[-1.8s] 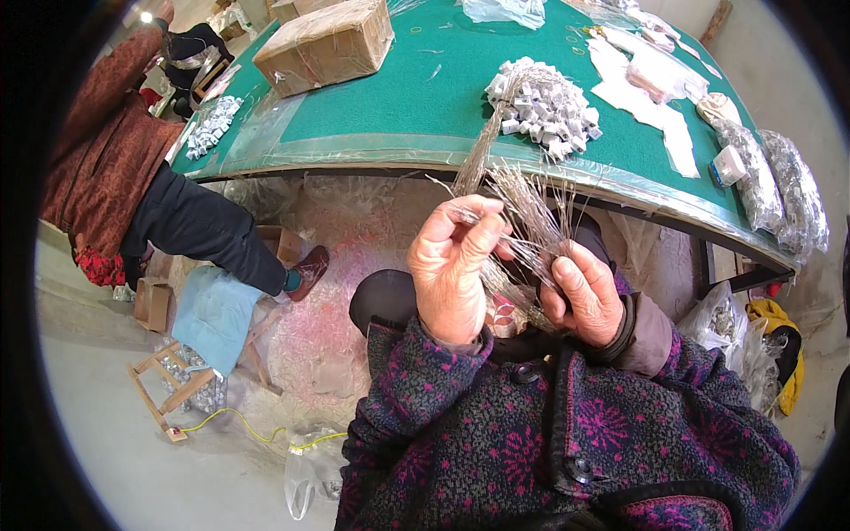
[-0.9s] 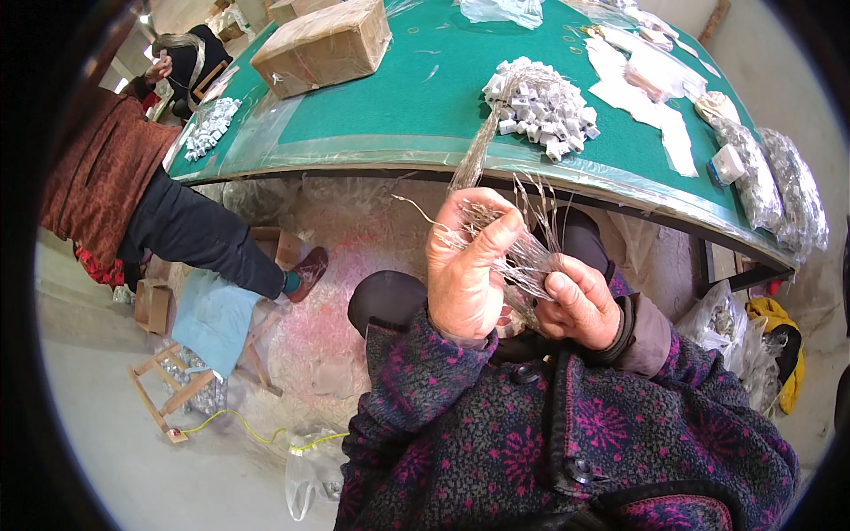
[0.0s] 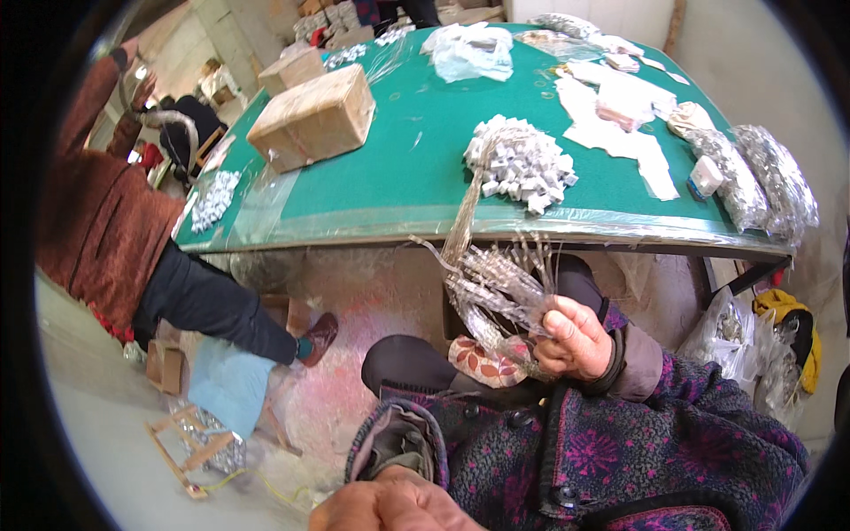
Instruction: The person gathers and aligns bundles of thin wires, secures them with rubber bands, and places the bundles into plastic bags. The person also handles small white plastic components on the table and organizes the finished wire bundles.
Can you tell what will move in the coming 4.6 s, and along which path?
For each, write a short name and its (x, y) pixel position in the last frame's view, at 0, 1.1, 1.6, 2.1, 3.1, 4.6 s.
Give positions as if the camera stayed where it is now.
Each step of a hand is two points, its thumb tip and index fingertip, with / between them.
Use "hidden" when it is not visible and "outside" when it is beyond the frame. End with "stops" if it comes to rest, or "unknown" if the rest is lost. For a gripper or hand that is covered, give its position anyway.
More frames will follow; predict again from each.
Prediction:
bundle of thin silver wires with white plastic ends: (494, 285) (502, 288) (507, 290) (514, 287) (511, 303) (511, 295)
left hand: (539, 480)/(518, 491) (445, 484)/(420, 450) (490, 302)/(485, 295) (485, 291)/(480, 261) (514, 294)/(497, 277) (498, 292)/(469, 274)

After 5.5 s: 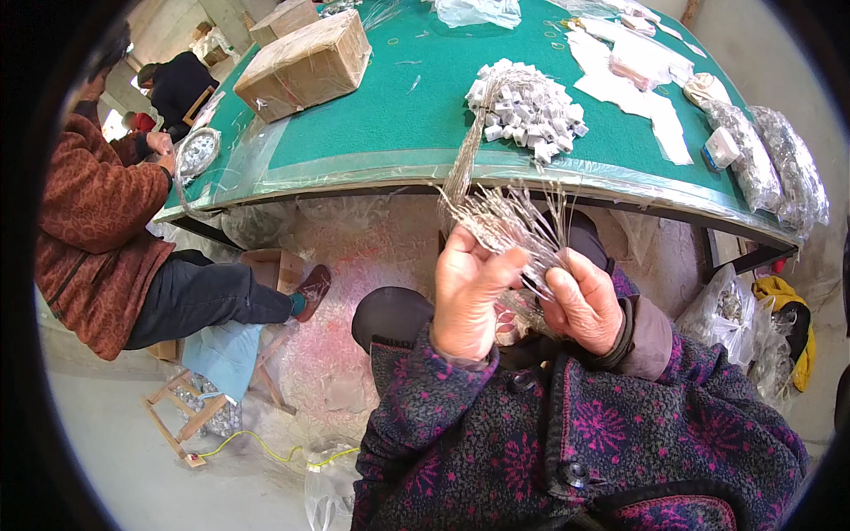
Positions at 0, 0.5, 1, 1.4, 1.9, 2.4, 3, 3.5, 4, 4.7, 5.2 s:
bundle of thin silver wires with white plastic ends: (511, 232) (507, 239) (509, 245) (504, 247) (513, 245) (498, 245) (477, 241) (465, 233) (511, 240) (470, 299) (572, 315)
left hand: (513, 245)/(500, 218) (510, 247)/(498, 228) (499, 250)/(486, 229) (495, 252)/(487, 229) (497, 245)/(496, 233) (410, 220)/(422, 205) (562, 253)/(574, 239) (488, 217)/(507, 227) (421, 247)/(458, 220) (602, 340)/(597, 307) (503, 340)/(493, 304)
right hand: (551, 276)/(534, 277) (546, 280)/(539, 290) (544, 281)/(541, 293) (545, 280)/(540, 293) (551, 278)/(540, 287) (555, 267)/(549, 286) (540, 283)/(515, 261) (541, 286)/(539, 301) (564, 265)/(551, 278) (800, 152)/(771, 158) unknown

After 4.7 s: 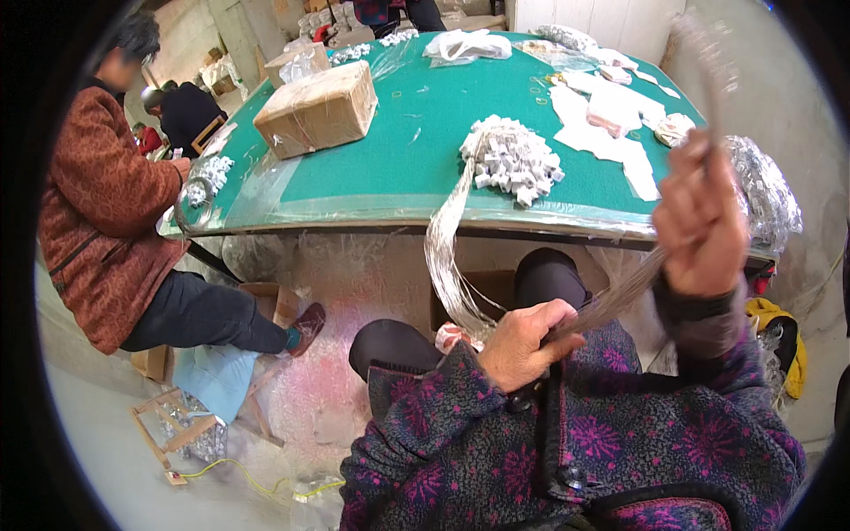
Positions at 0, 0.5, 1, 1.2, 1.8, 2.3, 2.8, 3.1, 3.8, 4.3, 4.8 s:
bundle of thin silver wires with white plastic ends: (465, 305) (543, 290) (473, 129) (464, 177) (394, 139) (407, 142) (419, 172) (437, 183) (464, 44) (440, 37) (434, 108)
left hand: (580, 346)/(573, 318) (493, 314)/(485, 283) (407, 160)/(404, 133) (397, 208)/(406, 185) (362, 119)/(356, 117) (372, 163)/(370, 161) (392, 187)/(391, 180) (391, 199)/(394, 185) (435, 60)/(432, 63) (437, 36)/(443, 40) (424, 93)/(425, 99)

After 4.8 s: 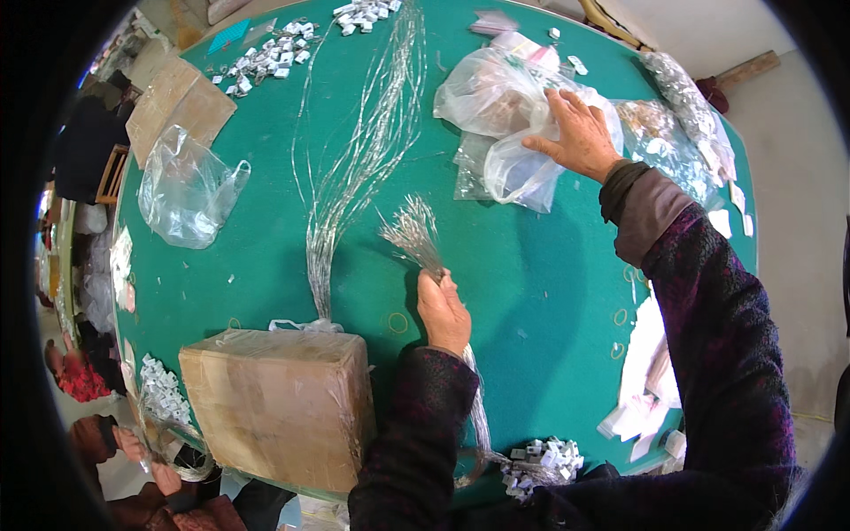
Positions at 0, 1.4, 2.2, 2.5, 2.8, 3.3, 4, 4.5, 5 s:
bundle of thin silver wires with white plastic ends: (471, 378) (475, 392) (476, 392) (476, 396) (478, 402) (475, 402) (469, 366) (475, 385) (474, 395)
knotted white plastic bag of packets: (518, 113) (596, 311) (581, 308) stops
clear flat plastic bag: (494, 179) (494, 179) (526, 89) (555, 86) (609, 77) (541, 156) (529, 85) (595, 52) (565, 99)
right hand: (532, 135)/(549, 97) (627, 314)/(643, 295) (561, 128)/(555, 119) (596, 119)/(581, 114) (661, 131)/(639, 124) (571, 205)/(583, 176) (546, 85)/(545, 71) (622, 81)/(612, 82) (608, 157)/(603, 144)

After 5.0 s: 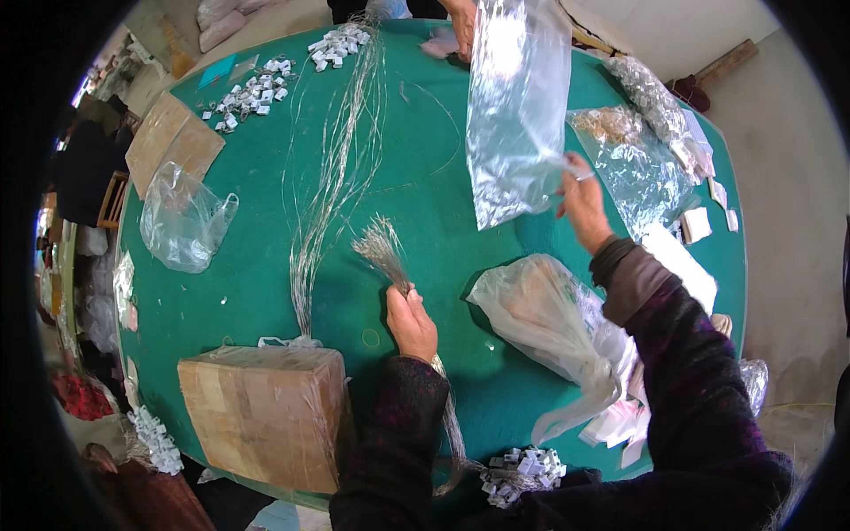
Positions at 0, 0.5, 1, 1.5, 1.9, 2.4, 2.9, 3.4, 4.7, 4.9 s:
bundle of thin silver wires with white plastic ends: (448, 405) (496, 302) (500, 260) (503, 260) (493, 253) (490, 242) (489, 240) (467, 271) (462, 283) (462, 283)
clear flat plastic bag: (518, 117) (506, 160) (528, 160) (514, 149) (499, 154) (506, 159) (493, 158) (508, 168) (482, 154) (483, 154)
left hand: (412, 292)/(409, 287) (463, 174)/(474, 181) (502, 138)/(499, 146) (519, 159)/(507, 150) (498, 137)/(498, 140) (506, 128)/(498, 127) (502, 123)/(504, 121) (524, 145)/(533, 122) (331, 152)/(343, 121) (432, 136)/(448, 102)
right hand: (565, 168)/(563, 156) (545, 198)/(572, 158) (561, 197)/(557, 194) (533, 190)/(528, 184) (551, 154)/(510, 152) (512, 176)/(525, 139) (489, 173)/(501, 137) (489, 182)/(501, 147) stops

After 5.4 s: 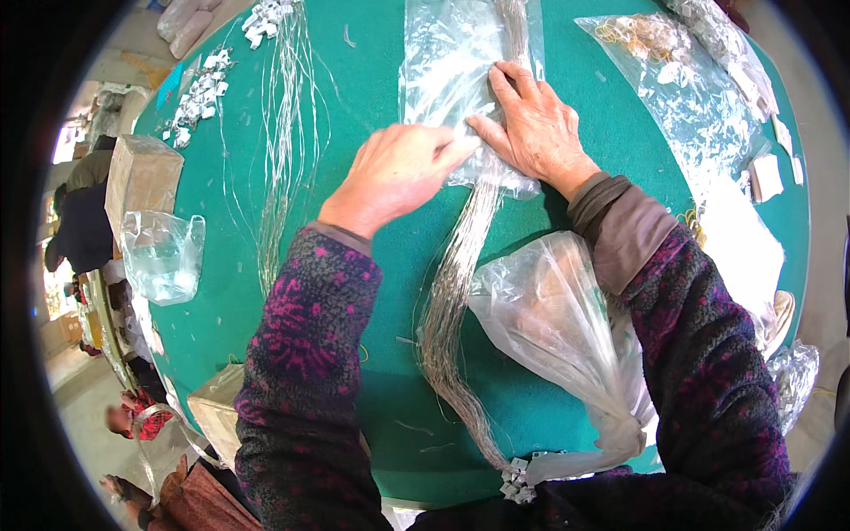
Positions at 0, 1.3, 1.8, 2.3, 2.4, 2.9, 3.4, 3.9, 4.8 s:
bundle of thin silver wires with white plastic ends: (448, 292) (448, 292) (448, 292) (412, 358) (408, 352) (392, 323) (373, 278) (474, 243) (474, 65)
left hand: (472, 146)/(442, 157) (449, 118)/(418, 81) (418, 87)/(416, 84) (419, 102)/(403, 87) (432, 130)/(408, 103) (434, 123)/(426, 119) (302, 80)/(351, 86) (455, 105)/(453, 99) (452, 111)/(443, 84)
right hand: (478, 123)/(498, 73) (500, 91)/(500, 63) (504, 86)/(513, 49) (512, 83)/(519, 53) (513, 82)/(521, 53) (517, 84)/(524, 54) (510, 91)/(518, 59) (513, 90)/(535, 52) (527, 78)/(523, 77)

